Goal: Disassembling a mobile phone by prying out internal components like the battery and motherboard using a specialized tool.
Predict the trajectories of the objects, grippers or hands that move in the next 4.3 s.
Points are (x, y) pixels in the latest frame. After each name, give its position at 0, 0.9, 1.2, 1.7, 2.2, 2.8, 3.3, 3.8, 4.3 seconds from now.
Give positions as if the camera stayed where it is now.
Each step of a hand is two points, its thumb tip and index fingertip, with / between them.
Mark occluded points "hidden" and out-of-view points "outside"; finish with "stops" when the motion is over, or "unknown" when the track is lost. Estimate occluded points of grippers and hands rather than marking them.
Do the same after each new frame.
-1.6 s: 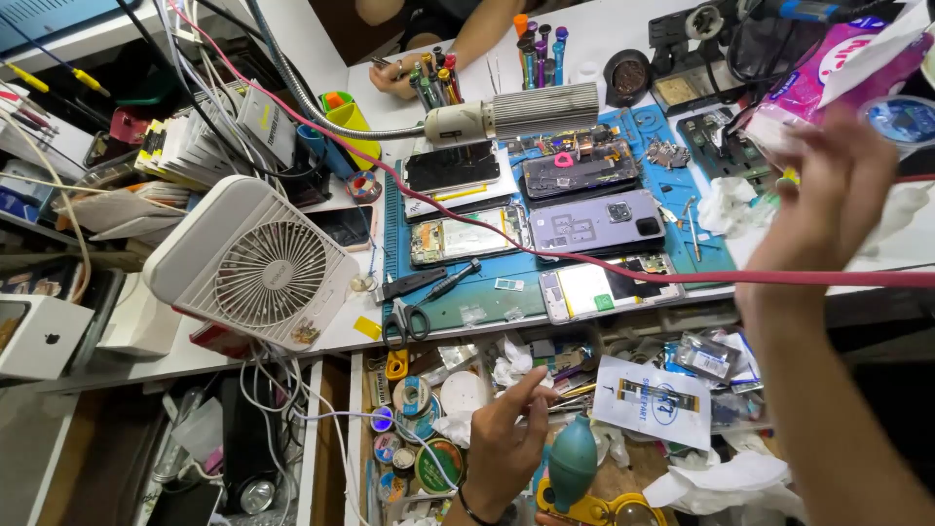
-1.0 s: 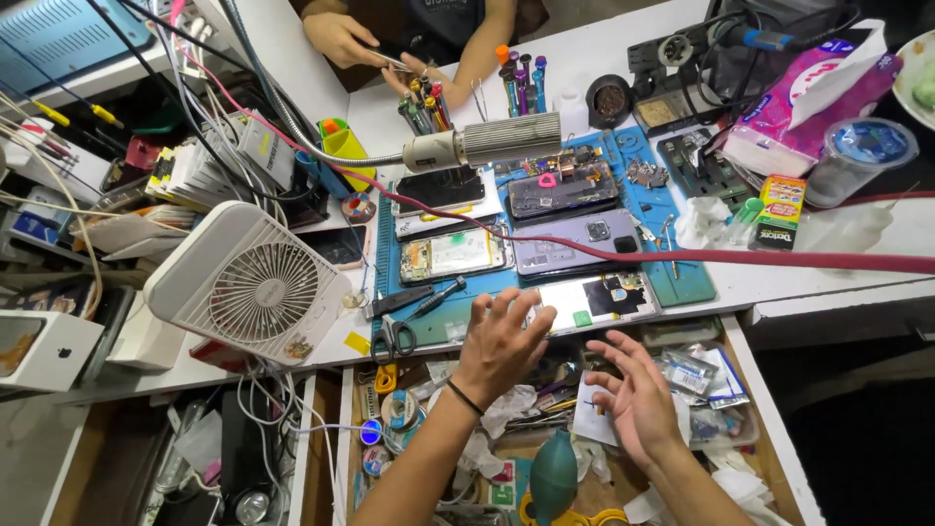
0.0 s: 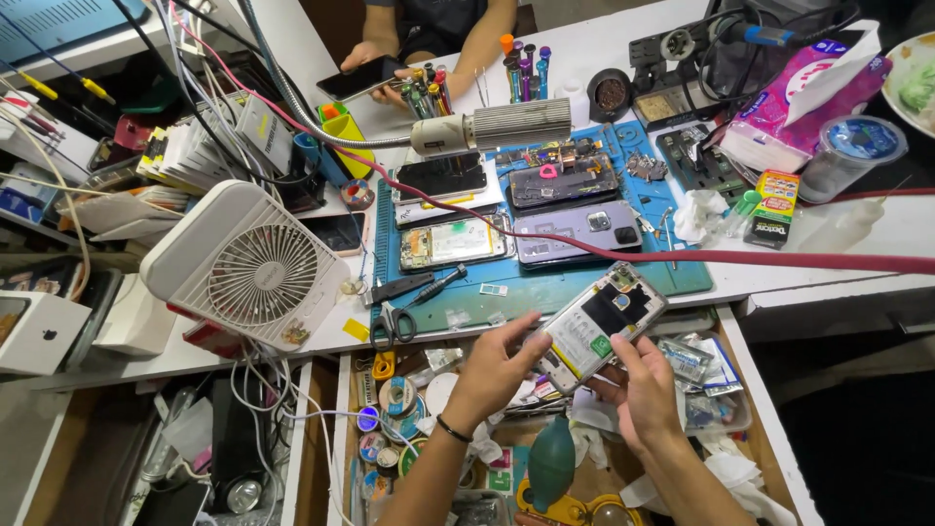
teal smartphone with back cover removed and battery exposed: (598, 326) (601, 380) (601, 381) (589, 380) (597, 353) (592, 336) (603, 334) (599, 336) (589, 354)
left hand: (547, 338)/(542, 312) (581, 350)/(595, 347) (583, 339)/(591, 361) (568, 388)/(564, 339) (590, 397)/(529, 320) (589, 405)/(518, 326) (527, 372)/(482, 319) (531, 377)/(474, 324) (500, 361)/(465, 329)
right hand: (615, 338)/(608, 333) (609, 367)/(589, 348) (608, 371)/(588, 344) (597, 372)/(578, 345) (603, 352)/(603, 326) (607, 364)/(596, 325) (626, 358)/(616, 318) (623, 361)/(614, 321) (613, 384)/(601, 347)

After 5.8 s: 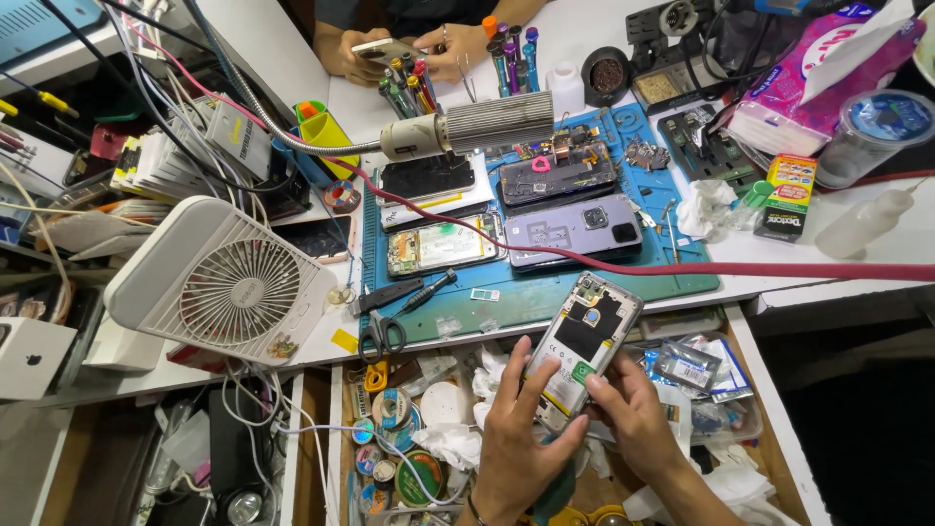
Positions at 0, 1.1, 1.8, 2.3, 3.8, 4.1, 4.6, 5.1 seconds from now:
teal smartphone with back cover removed and battery exposed: (579, 351) (587, 354) (629, 374) (623, 366) (647, 362) (646, 359) stops
left hand: (583, 417)/(556, 360) (548, 409)/(568, 373) (583, 448)/(598, 388) (600, 411)/(609, 387) (604, 448)/(619, 427) (607, 441)/(616, 425) (609, 441)/(618, 420) (598, 446)/(604, 425)
right hand: (590, 378)/(582, 349) (601, 376)/(633, 304) (661, 376)/(615, 381) (615, 384)/(654, 293) (633, 385)/(694, 301) (638, 366)/(686, 301) (639, 365)/(680, 301) (630, 369)/(681, 303)

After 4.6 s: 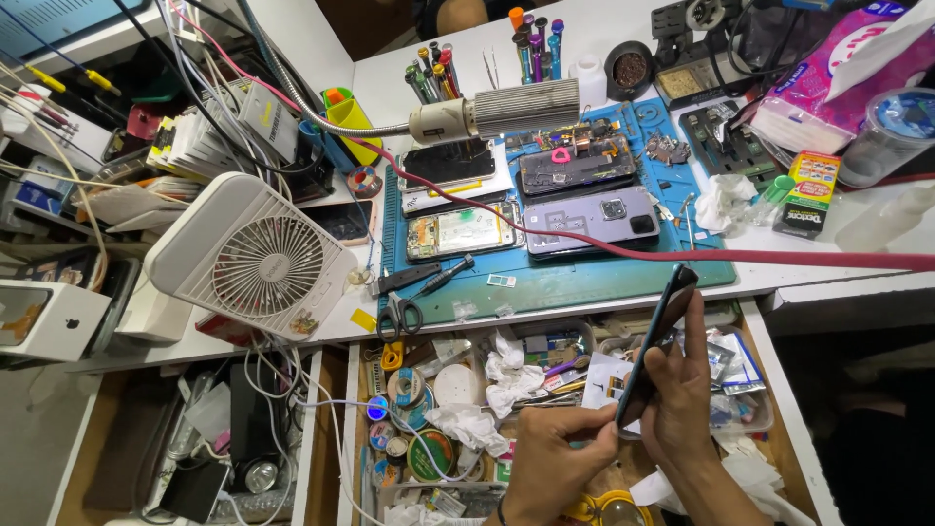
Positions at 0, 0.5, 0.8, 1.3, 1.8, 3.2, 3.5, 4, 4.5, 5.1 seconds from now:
teal smartphone with back cover removed and battery exposed: (656, 346) (652, 348) (655, 347) (652, 350) (656, 361) (578, 330) (546, 327) (542, 329) (556, 328) (634, 345)
left hand: (617, 424)/(627, 405) (606, 430)/(613, 411) (613, 420)/(623, 405) (613, 425)/(622, 420) (653, 463)/(631, 436) (598, 442)/(541, 398) (567, 412)/(495, 372) (560, 411)/(488, 371) (563, 419)/(495, 372) (596, 417)/(596, 392)
right hand: (651, 353)/(695, 295) (642, 357)/(696, 297) (653, 349)/(693, 303) (658, 347)/(672, 307) (697, 353)/(630, 368) (623, 305)/(555, 324) (582, 299)/(529, 313) (577, 302)/(519, 323) (595, 305)/(537, 307) (622, 366)/(667, 296)

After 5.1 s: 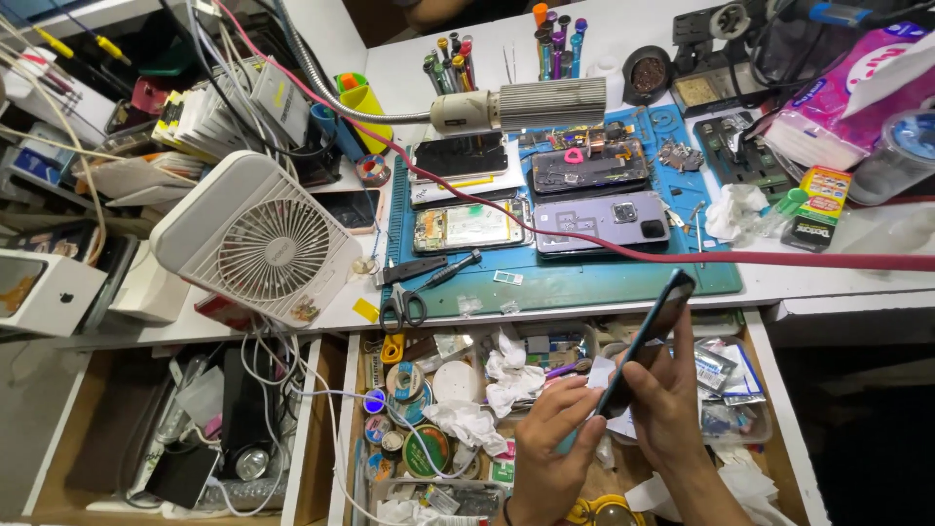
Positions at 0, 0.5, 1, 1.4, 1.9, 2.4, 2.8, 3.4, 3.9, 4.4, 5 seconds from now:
teal smartphone with back cover removed and battery exposed: (643, 346) (633, 361) (619, 379) (619, 381) (615, 380) (617, 378) (670, 441) (662, 451) (599, 390) (581, 399) (578, 416)
left hand: (603, 416)/(603, 390) (579, 384)/(568, 337) (591, 354)/(614, 317) (590, 357)/(614, 311) (590, 350)/(610, 309) (587, 343)/(605, 318) (655, 478)/(617, 410) outside/(631, 481) (543, 391)/(550, 374) (524, 396)/(530, 385) (533, 401)/(559, 351)
right hand: (628, 366)/(675, 299) (612, 376)/(663, 301) (595, 404)/(635, 312) (600, 400)/(629, 313) (598, 395)/(627, 314) (589, 401)/(636, 314) (723, 437)/(722, 397) (686, 445)/(659, 426) (581, 425)/(616, 332) (569, 431)/(589, 342) (558, 451)/(587, 365)

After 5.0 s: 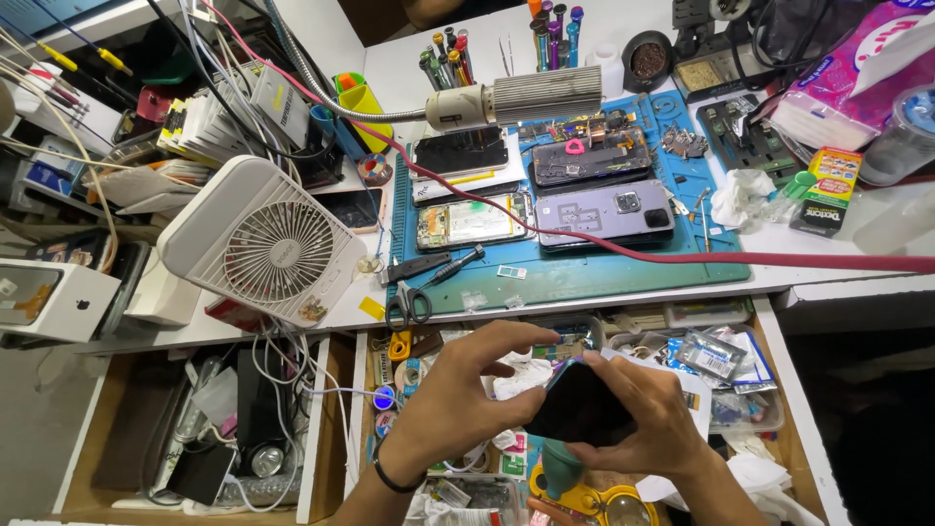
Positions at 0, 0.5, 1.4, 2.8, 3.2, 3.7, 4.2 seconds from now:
teal smartphone with back cover removed and battery exposed: (581, 406) (614, 468) (564, 429) (593, 310) (627, 320) (632, 316) (676, 335)
left hand: (534, 393)/(559, 342) (609, 469)/(604, 479) (530, 409)/(549, 397) (623, 360)/(533, 236) (634, 352)/(670, 414) (587, 347)/(619, 311) (641, 428)/(641, 410)
right hand: (564, 442)/(590, 356) (613, 467)/(660, 473) (550, 458)/(564, 388) (647, 349)/(643, 287) (651, 305)/(592, 306) (658, 287)/(617, 270) (704, 332)/(654, 293)

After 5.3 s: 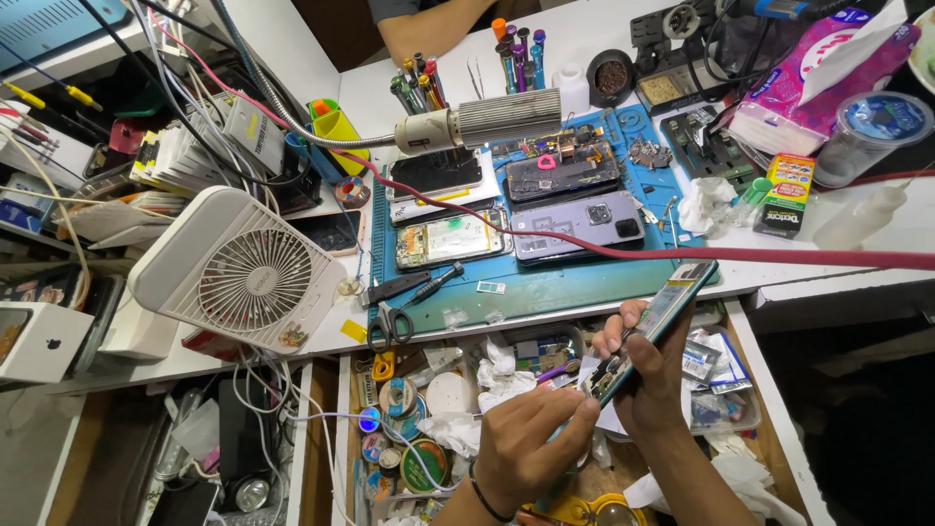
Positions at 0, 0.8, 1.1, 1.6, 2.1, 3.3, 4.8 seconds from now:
teal smartphone with back cover removed and battery exposed: (649, 333) (647, 341) (645, 345) (685, 360) (691, 364) (661, 359) (679, 362)
left hand: (593, 419)/(595, 407) (580, 423)/(580, 410) (581, 417)/(573, 413) (628, 452)/(623, 465) (632, 462)/(618, 455) (595, 441)/(579, 410) (607, 452)/(641, 414)
right hand: (631, 336)/(669, 276) (658, 341)/(683, 278) (656, 339)/(684, 276) (728, 362)/(669, 331) (731, 374)/(668, 348) (662, 357)/(649, 341) (679, 385)/(652, 343)

